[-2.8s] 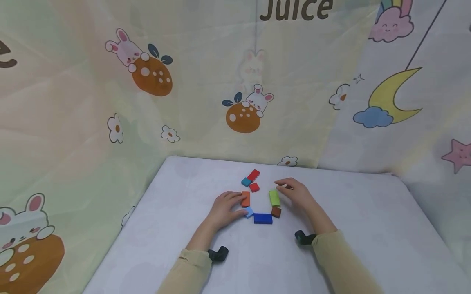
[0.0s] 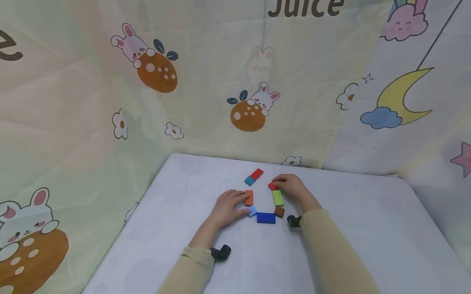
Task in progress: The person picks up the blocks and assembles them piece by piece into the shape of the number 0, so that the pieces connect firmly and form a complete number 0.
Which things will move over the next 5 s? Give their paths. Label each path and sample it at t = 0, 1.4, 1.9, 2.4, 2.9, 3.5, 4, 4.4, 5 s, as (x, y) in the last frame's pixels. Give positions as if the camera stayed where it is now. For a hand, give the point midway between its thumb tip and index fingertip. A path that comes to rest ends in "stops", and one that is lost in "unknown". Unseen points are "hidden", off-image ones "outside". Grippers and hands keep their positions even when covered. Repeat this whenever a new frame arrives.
right hand: (276, 183) (281, 190) stops

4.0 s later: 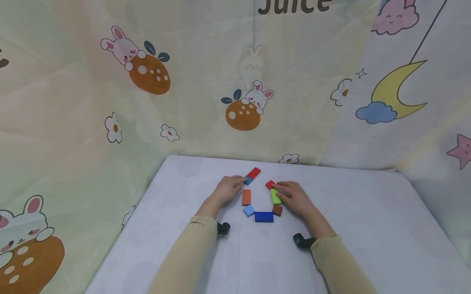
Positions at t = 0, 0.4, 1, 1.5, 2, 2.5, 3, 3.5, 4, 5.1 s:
left hand: (246, 183) (246, 185) (245, 189) (245, 190) (245, 190) (245, 190) (247, 191) stops

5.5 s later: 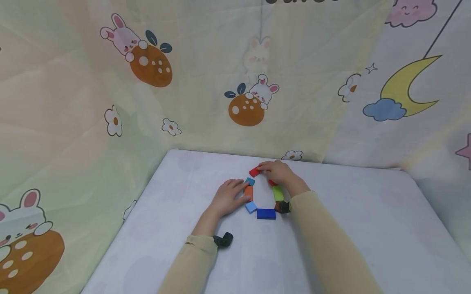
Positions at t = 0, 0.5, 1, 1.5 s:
right hand: (262, 171) (264, 174) (269, 177) (272, 179)

